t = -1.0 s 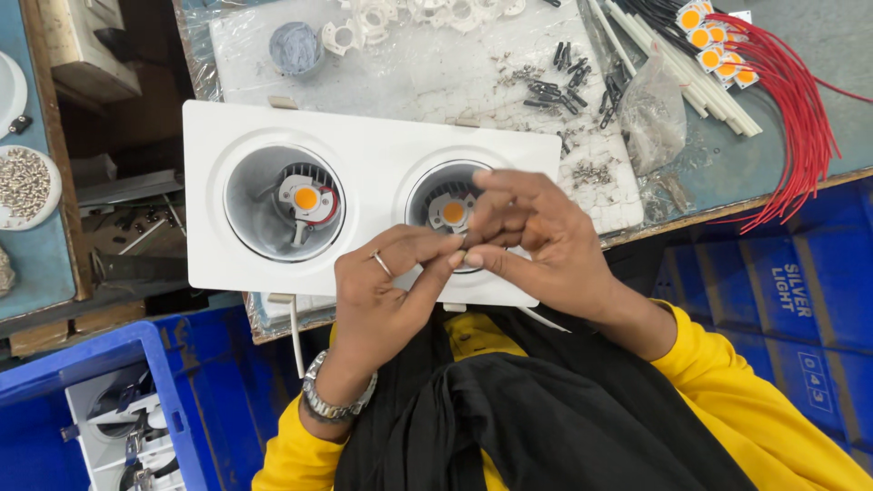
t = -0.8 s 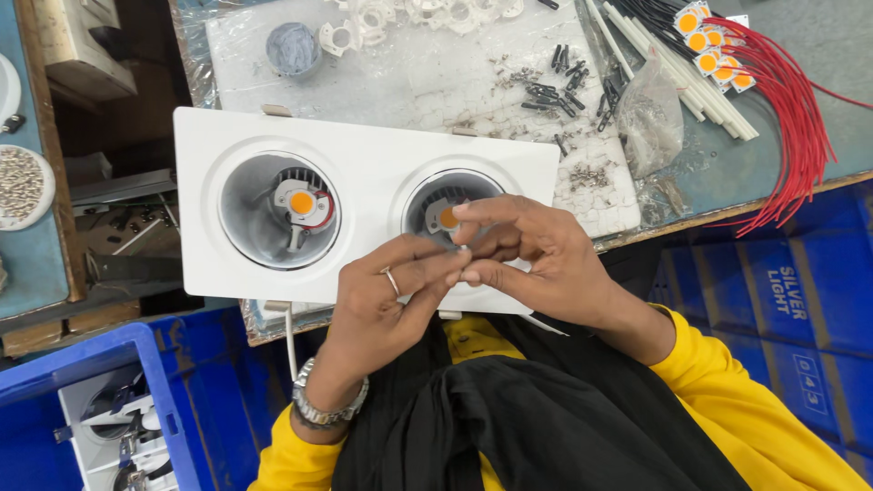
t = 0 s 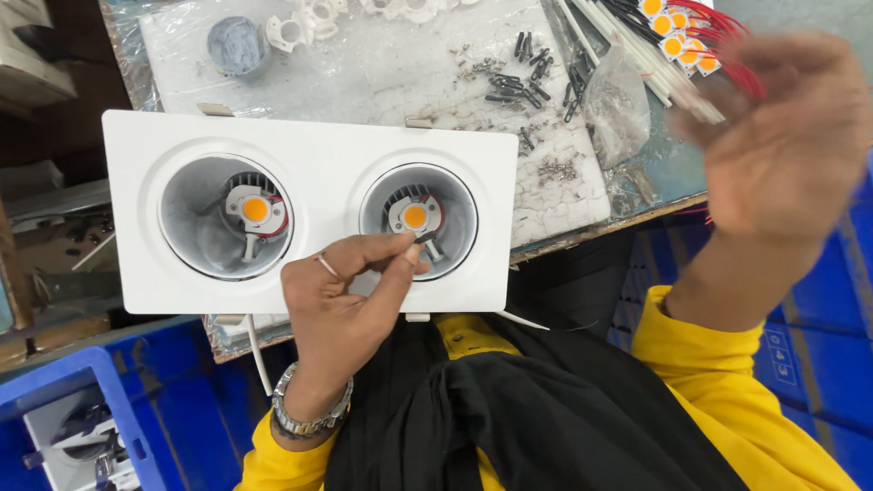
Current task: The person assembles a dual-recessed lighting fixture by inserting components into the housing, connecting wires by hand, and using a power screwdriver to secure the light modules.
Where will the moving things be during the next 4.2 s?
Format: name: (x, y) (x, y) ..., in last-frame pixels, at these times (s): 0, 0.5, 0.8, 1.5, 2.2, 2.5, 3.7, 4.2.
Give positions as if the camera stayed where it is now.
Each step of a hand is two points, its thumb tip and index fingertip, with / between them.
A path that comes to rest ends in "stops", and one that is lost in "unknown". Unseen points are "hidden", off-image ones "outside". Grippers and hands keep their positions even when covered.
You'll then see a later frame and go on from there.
small black metal clip: (416, 241) (419, 225) (423, 219) (414, 216) (415, 211) (426, 211) (448, 238) (449, 231)
tiny silver screw: hidden hidden hidden hidden hidden (533, 119) (448, 226) (450, 223)
left hand: (408, 253)/(407, 238) (410, 240)/(404, 228) (412, 236)/(404, 223) (406, 231)/(402, 222) (411, 225)/(406, 222) (418, 226)/(417, 223) (437, 236)/(437, 228) (441, 241)/(441, 231)
right hand: (749, 89)/(758, 47) (632, 141)/(668, 95) (542, 130)/(540, 123) (527, 144)/(524, 141) (518, 157)/(519, 155) (535, 131)/(528, 124) (460, 223)/(455, 214) (460, 224)/(452, 205)

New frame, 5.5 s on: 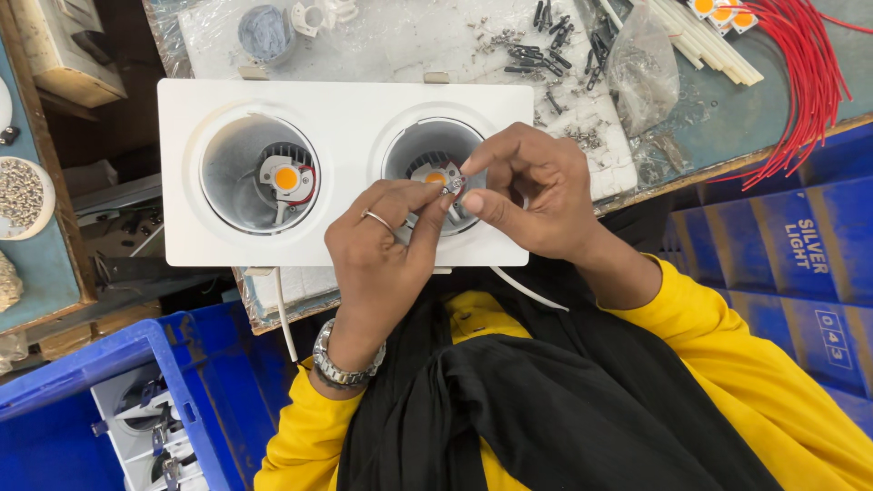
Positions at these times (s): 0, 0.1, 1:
small black metal clip: (452, 188) (450, 188) (220, 170)
tiny silver screw: (446, 190) (443, 190) (217, 168)
left hand: (442, 197)/(437, 184) (440, 195)/(434, 183) (220, 190)/(204, 169)
right hand: (468, 199)/(472, 167) (468, 198)/(472, 176) (468, 162)/(512, 55)

